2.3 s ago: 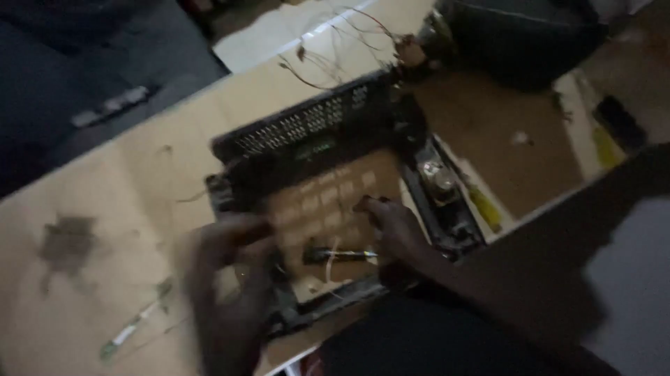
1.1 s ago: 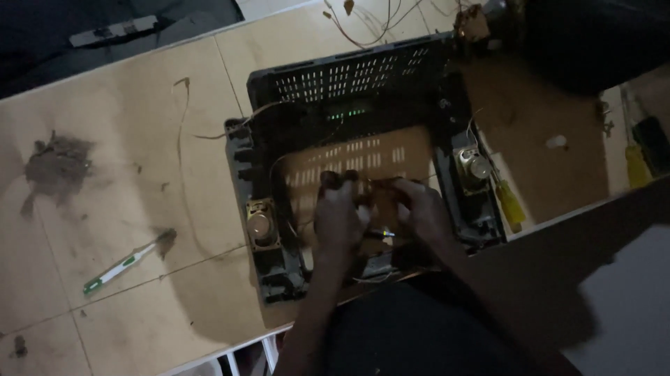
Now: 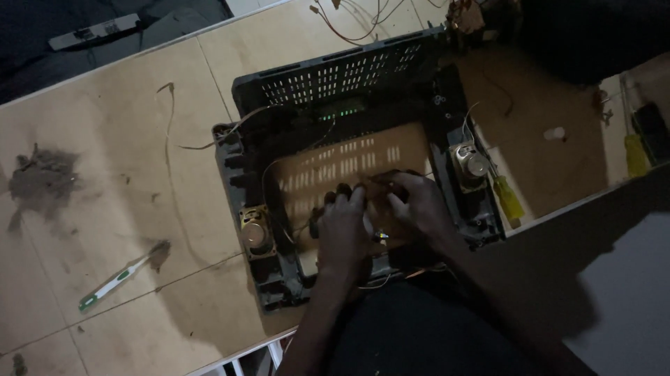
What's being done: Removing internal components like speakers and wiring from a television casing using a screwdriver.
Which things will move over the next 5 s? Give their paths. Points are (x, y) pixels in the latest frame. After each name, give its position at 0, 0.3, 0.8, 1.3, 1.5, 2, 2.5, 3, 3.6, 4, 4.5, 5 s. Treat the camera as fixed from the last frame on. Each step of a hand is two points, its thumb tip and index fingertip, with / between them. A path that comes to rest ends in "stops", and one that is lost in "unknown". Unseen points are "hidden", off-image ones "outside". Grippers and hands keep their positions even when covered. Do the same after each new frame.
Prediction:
thin brown blade: (379, 182) (376, 182) (396, 145) (383, 183) (379, 183) (379, 180) (382, 160) (378, 186) stops
left hand: (361, 215)/(362, 198) (360, 214)/(359, 195) (368, 231)/(361, 205) (365, 229)/(364, 201) (366, 221)/(364, 201) stops
right hand: (384, 193)/(383, 185) (385, 194)/(375, 179) (396, 167)/(393, 153) (386, 187)/(381, 182) (387, 189)/(383, 183) (383, 183)/(381, 187) (381, 171)/(386, 171) (379, 192)/(376, 191) (387, 189)/(379, 190) (384, 189)/(383, 195) (378, 187)/(371, 184) (387, 192)/(376, 187)

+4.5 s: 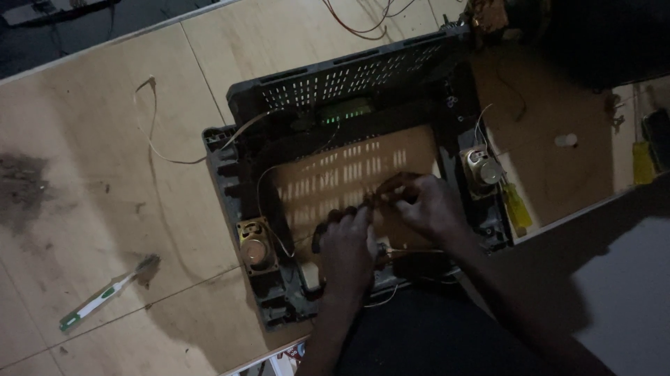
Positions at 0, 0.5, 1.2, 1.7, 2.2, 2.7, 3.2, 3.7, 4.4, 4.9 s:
thin brown blade: (385, 195) (388, 192) (387, 194) (387, 198) (392, 192) (386, 197) (388, 198) (393, 181) (396, 199) (392, 199)
right hand: (386, 198)/(377, 194) (394, 202)/(381, 196) (395, 194)/(383, 190) (389, 211)/(394, 202) (393, 201)/(388, 195) (383, 206)/(386, 202) (391, 203)/(383, 194) (396, 193)/(396, 195) (400, 206)/(391, 193) (392, 207)/(389, 193)

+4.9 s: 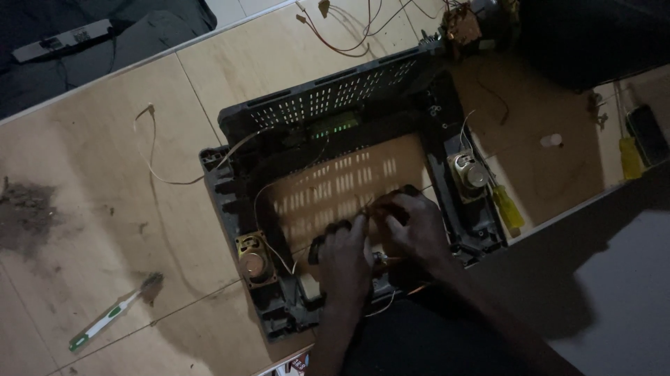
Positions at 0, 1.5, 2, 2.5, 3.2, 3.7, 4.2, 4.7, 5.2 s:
thin brown blade: (381, 209) (379, 209) (379, 205) (383, 206) (370, 206) (367, 208) (370, 212) (366, 214) (360, 214)
thin white wire: (382, 310) (382, 318) (386, 328) (373, 330) (371, 317) (372, 309) (375, 315) stops
left hand: (362, 239)/(364, 219) (365, 219)/(360, 219) (369, 222)/(369, 235) (353, 220)/(351, 214) (345, 220)/(345, 215) (346, 229)/(342, 224) (345, 233)/(347, 219) (344, 231)/(342, 221) (349, 235)/(345, 230)
right hand: (381, 217)/(378, 203) (384, 220)/(380, 206) (385, 215)/(383, 203) (381, 207)/(379, 200) (372, 208)/(365, 196) (371, 214)/(365, 203) (381, 211)/(374, 203) (369, 219)/(364, 206) (366, 221)/(359, 208)

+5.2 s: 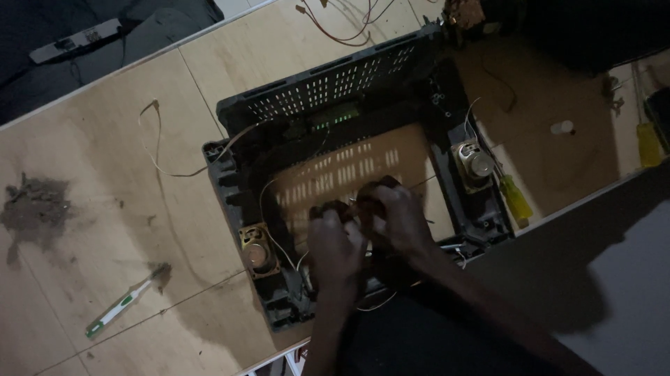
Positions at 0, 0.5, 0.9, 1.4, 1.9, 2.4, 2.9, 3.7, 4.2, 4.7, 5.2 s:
thin brown blade: (361, 205) (361, 205) (375, 183) (381, 178) (385, 178) (372, 211) (375, 223) (383, 227) (407, 186) (387, 197) (382, 192)
thin white wire: (375, 307) (372, 307) (376, 339) (370, 345) (366, 348) (369, 345) (361, 356) (362, 356) (365, 358) (402, 307) (381, 283)
left hand: (350, 226)/(347, 222) (352, 217)/(346, 225) (361, 244)/(356, 241) (348, 240)/(349, 240) (353, 243)/(354, 237) (352, 242)/(351, 219) (358, 247)/(362, 231) (370, 251)/(372, 236) (362, 258)/(362, 235) (338, 235)/(337, 228) (286, 278)/(285, 266)
right hand: (367, 212)/(360, 199) (367, 213)/(357, 195) (383, 201)/(369, 178) (391, 201)/(372, 176) (389, 186)/(372, 168) (375, 223)/(369, 221) (373, 242)/(366, 232) (379, 249)/(377, 241) (401, 203)/(394, 192) (392, 219)/(379, 202) (388, 209)/(379, 191)

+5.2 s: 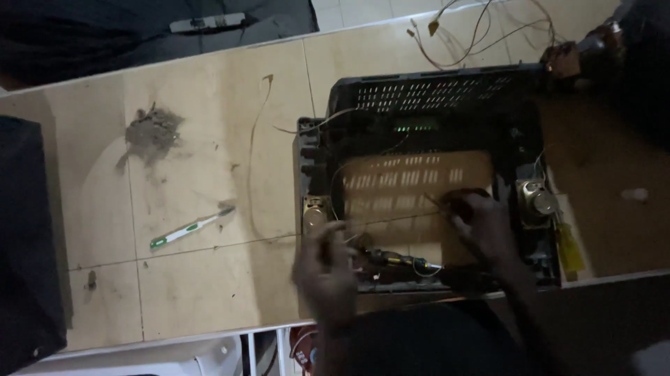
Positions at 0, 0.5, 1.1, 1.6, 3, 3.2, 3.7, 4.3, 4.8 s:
thin brown blade: (438, 204) (418, 198) (448, 220) stops
left hand: (349, 236)/(352, 225) (330, 228)/(295, 214) (320, 220)/(292, 212) (307, 231)/(284, 214) (306, 242)/(288, 235) (306, 243)/(291, 235) (314, 237)/(289, 224) (318, 229)/(293, 211) (313, 232)/(294, 211)
right hand: (446, 215)/(442, 196) (407, 203)/(400, 191) (317, 221)/(313, 200) (308, 229)/(306, 203) (307, 227)/(304, 210) (307, 225)/(307, 208) (308, 226)/(307, 204) (346, 200)/(333, 182) (335, 225)/(323, 197)

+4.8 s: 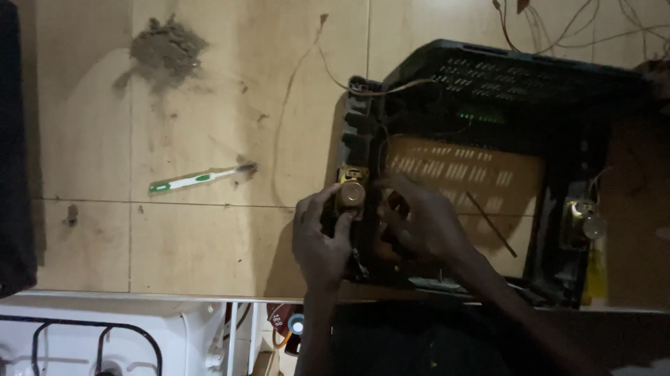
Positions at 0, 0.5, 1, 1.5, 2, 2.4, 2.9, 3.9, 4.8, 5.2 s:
left hand: (353, 212)/(337, 185) (329, 210)/(311, 191) (234, 190)/(232, 180) (371, 221)/(366, 215) (380, 230)/(365, 220) (368, 210)/(334, 195) (361, 210)/(333, 190) (363, 207)/(333, 189) stops
right hand: (382, 210)/(374, 176) (398, 212)/(394, 188) (445, 210)/(440, 196) (412, 224)/(408, 208) (393, 240)/(385, 235) (378, 181)/(378, 173) (362, 177)/(363, 167) (364, 181)/(353, 162) (365, 176)/(364, 164) (377, 179)/(375, 163)

